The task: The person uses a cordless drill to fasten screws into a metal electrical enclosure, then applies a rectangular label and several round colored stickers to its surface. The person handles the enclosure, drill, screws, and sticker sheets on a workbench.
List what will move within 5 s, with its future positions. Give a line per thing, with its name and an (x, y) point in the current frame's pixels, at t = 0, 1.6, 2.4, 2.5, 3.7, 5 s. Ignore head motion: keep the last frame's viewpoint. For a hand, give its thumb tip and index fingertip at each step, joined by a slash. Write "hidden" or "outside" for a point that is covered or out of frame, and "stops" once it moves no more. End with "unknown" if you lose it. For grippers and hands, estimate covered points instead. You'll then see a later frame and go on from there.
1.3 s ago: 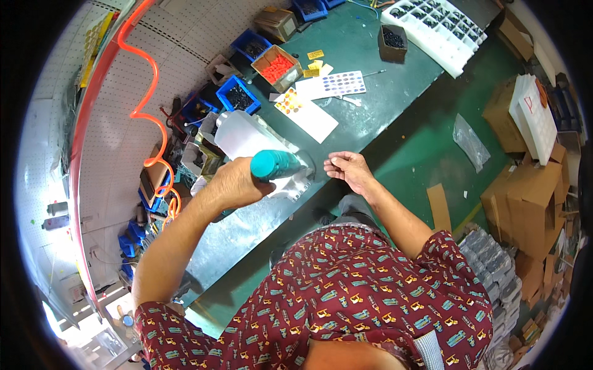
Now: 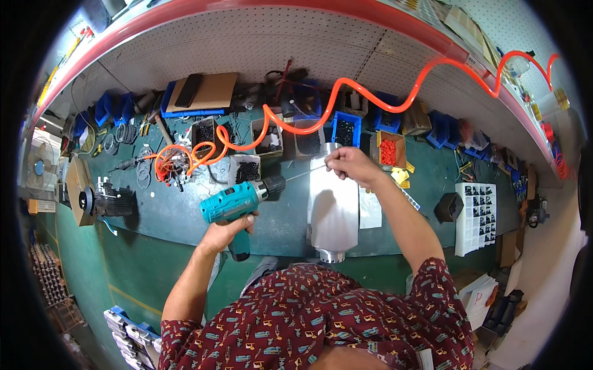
teal cordless drill: (235, 203) (330, 126) (258, 230) (258, 233) (258, 225) (258, 225)
yellow rectangular label: hidden hidden hidden hidden (396, 179) (373, 218)
left hand: (253, 219)/(254, 210) (308, 153)/(301, 143) (250, 236)/(252, 215) (247, 240)/(250, 219) (269, 234)/(265, 222) (365, 210)/(362, 210)
right hand: (330, 165)/(326, 164) (370, 176)/(369, 167) (358, 141)/(360, 132) (361, 144)/(360, 137) (395, 181)/(395, 182) (376, 206)/(371, 212)

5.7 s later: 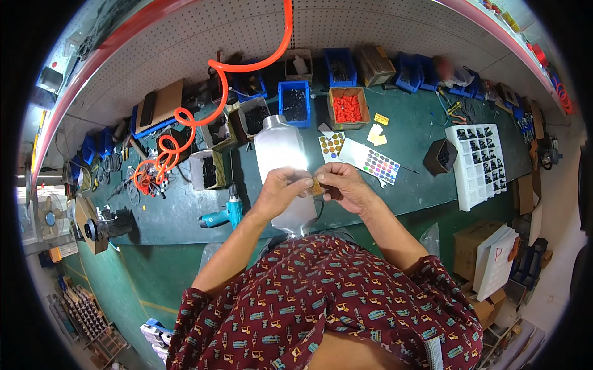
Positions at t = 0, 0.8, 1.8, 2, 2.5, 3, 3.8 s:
yellow rectangular label: (316, 188) (306, 175) (282, 148) (282, 144) stops
left hand: (310, 181)/(309, 181) (303, 171)/(303, 166) (269, 154)/(270, 159) (270, 149)/(267, 152) stops
right hand: (321, 176)/(319, 176) (313, 175)/(308, 171) (292, 147)/(294, 151) (292, 143)/(294, 145) stops

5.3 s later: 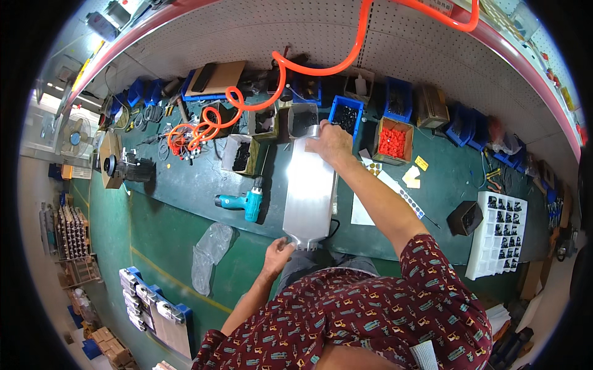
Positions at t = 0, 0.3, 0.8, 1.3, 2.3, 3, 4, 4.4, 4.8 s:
sheet of round gold stickers: (364, 199) (364, 199) (364, 199) (364, 199) (364, 199) (364, 199) (364, 193) (382, 164) (371, 182)
sheet of oval holographic stickers: (404, 197) (404, 197) (404, 197) (404, 197) (404, 197) (396, 197) (397, 211) stops
left hand: (294, 245)/(285, 239) (306, 247)/(301, 241) (312, 243)/(306, 238) (313, 243)/(306, 239) (292, 242)/(314, 246) (254, 235)/(260, 237) (259, 251)/(261, 253) (300, 207)/(287, 184) (363, 189)/(364, 179)
right hand: (309, 141)/(323, 134) (329, 117)/(334, 117) (319, 129)/(321, 128) (326, 143)/(322, 129) (324, 114)/(332, 121) (399, 212)/(405, 206) (362, 177)/(374, 169) (392, 154)/(387, 152) (399, 168)/(411, 152)

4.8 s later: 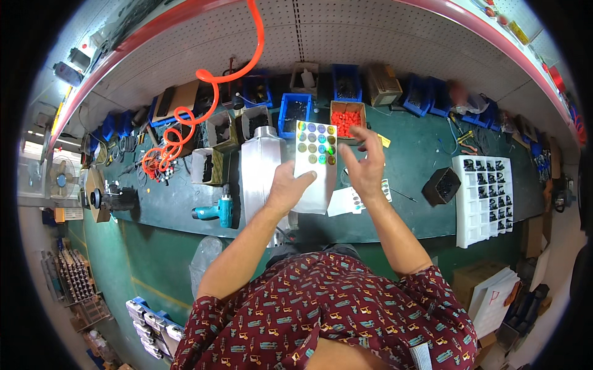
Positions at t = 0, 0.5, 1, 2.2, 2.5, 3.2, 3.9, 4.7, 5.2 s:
sheet of round gold stickers: (315, 166) (305, 189) (285, 209) (217, 214) (210, 241) (223, 251) (227, 254) (213, 227) (332, 164)
round gold sticker: hidden hidden hidden (271, 190) (275, 201) stops
left hand: (314, 175)/(315, 166) (307, 183)/(297, 181) (289, 195)/(289, 180) (212, 205)/(209, 176) (204, 232)/(201, 212) (223, 241)/(224, 223) (225, 243)/(227, 228) (201, 224)/(198, 204) (326, 176)/(331, 154)
right hand: (345, 148)/(353, 129) (310, 177)/(311, 168) (306, 179)/(307, 177) (286, 185)/(298, 175) (284, 195)/(295, 186) (281, 196)/(293, 186) (282, 195)/(293, 187) (278, 195)/(290, 192) (377, 201)/(386, 205)

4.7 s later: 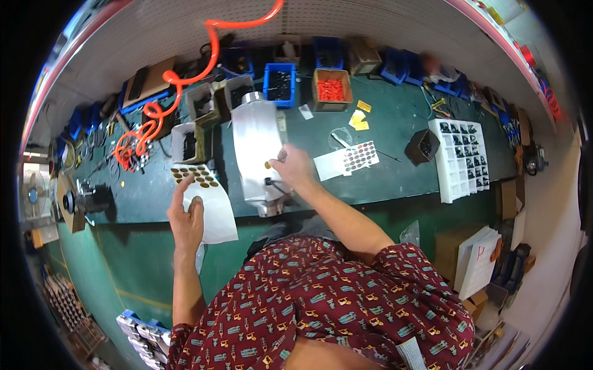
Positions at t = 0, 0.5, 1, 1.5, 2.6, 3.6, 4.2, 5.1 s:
sheet of round gold stickers: (208, 202) (322, 126) (327, 131) (304, 136) stops
sheet of oval holographic stickers: (347, 160) (342, 163) (352, 158) (357, 141) (333, 137) (346, 149) stops
oval holographic sticker: hidden hidden hidden hidden hidden (355, 141) (297, 149) (274, 146)
left hand: (195, 199)/(191, 176) (319, 138)/(322, 116) (338, 166)/(324, 141) (347, 151)/(337, 133) (348, 144)/(344, 137) (351, 152)/(351, 146) (280, 149)/(293, 153) (224, 209)/(238, 211)
right hand: (271, 162)/(282, 158) (360, 167)/(369, 170) (368, 155)/(370, 154) (377, 135)/(377, 133) (359, 140)/(358, 131) (360, 142)/(359, 140) (304, 150)/(301, 133) (272, 146)/(277, 130)

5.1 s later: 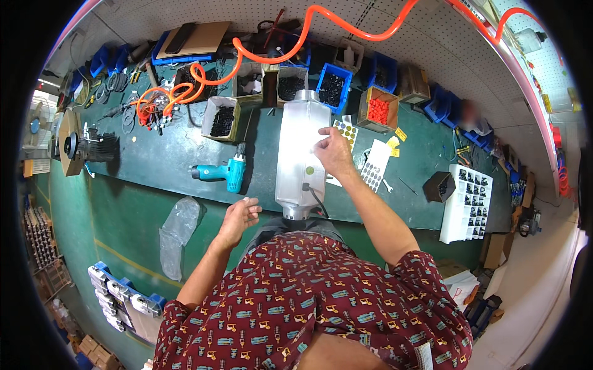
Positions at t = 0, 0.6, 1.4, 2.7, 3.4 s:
silver metal enclosure: (303, 155) (303, 155) (303, 154) (411, 201) (392, 197)
left hand: (246, 199)/(258, 202) (254, 201)/(262, 203) (279, 209)/(292, 208) (403, 177)/(405, 158) (408, 169)/(404, 151)
right hand: (313, 150)/(321, 134) (314, 148)/(320, 132) (300, 92)/(299, 89) (404, 194)/(393, 195) (366, 211)/(360, 208)

